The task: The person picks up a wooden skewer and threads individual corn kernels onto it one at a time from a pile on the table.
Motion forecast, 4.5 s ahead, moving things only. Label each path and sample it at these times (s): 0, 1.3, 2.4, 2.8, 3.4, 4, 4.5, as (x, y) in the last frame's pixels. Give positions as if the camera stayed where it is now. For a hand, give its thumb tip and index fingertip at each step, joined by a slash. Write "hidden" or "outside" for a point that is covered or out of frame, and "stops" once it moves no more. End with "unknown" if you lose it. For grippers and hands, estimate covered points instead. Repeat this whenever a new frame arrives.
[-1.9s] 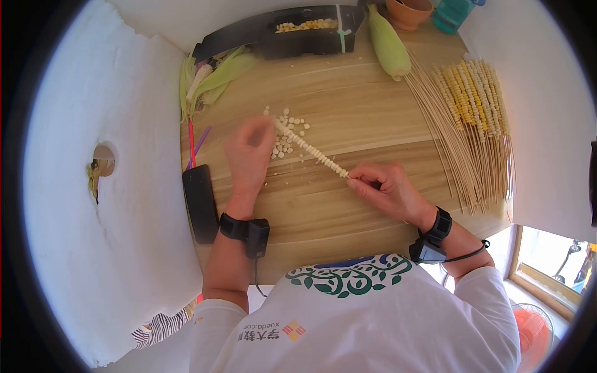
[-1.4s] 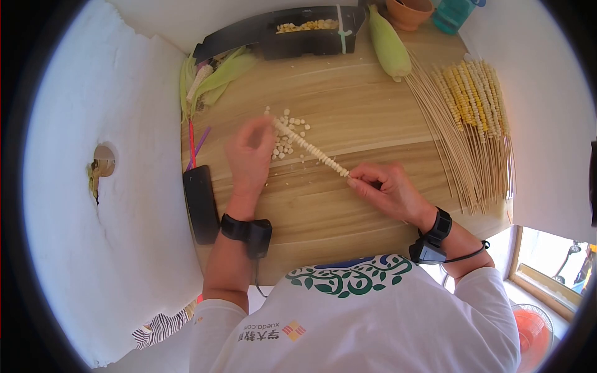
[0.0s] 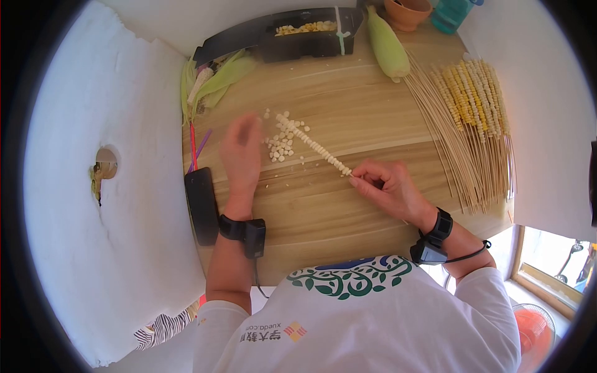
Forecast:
left hand: (257, 124)/(255, 118) (260, 126)/(260, 117) (262, 128)/(260, 123) (264, 128)/(262, 122) (266, 130)/(269, 120) (261, 130)/(265, 118) (247, 130)/(243, 123)

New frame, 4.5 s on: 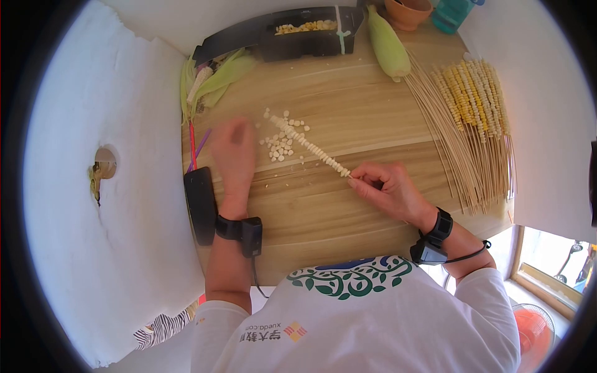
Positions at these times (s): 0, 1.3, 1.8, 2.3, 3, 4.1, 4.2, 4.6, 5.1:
left hand: (246, 130)/(243, 122) (258, 126)/(259, 116) (261, 126)/(263, 113) (261, 126)/(263, 113) (264, 127)/(265, 114) (249, 123)/(255, 117) stops

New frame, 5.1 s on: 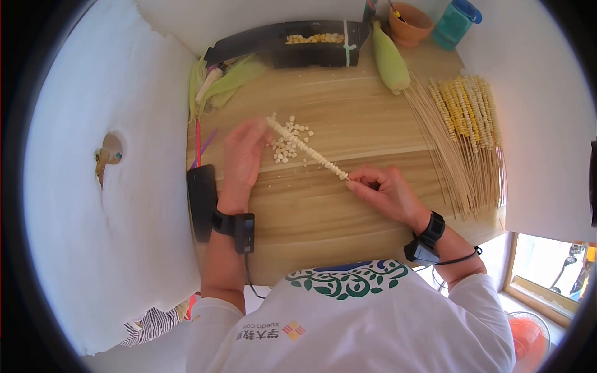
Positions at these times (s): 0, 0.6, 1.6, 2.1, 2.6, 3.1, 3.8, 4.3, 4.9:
wooden skewer threaded with white corn kernels: (337, 171) (349, 154) (369, 161) stops
right hand: (352, 186)/(353, 187) (360, 172)/(358, 173) unknown

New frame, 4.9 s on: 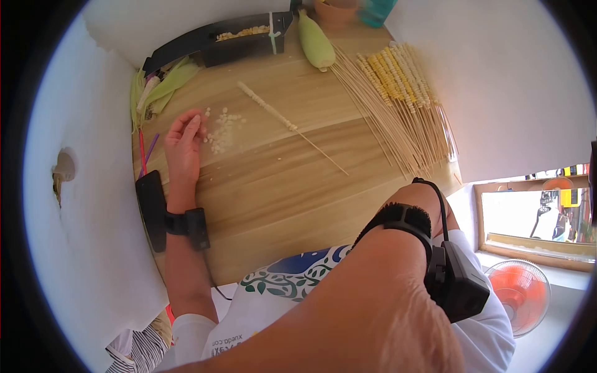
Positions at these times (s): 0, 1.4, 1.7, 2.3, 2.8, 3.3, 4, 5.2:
wooden skewer threaded with white corn kernels: (293, 128) (293, 128) (293, 128) (290, 127) (297, 116) (345, 104) (438, 104) hidden
right hand: (267, 311)/(229, 314) (239, 338)/(214, 334) (215, 244)/(206, 239) (324, 159)/(328, 154) (333, 151)/(335, 149) (371, 147)/(374, 144) (441, 137)/(444, 137) (282, 83)/(282, 87)

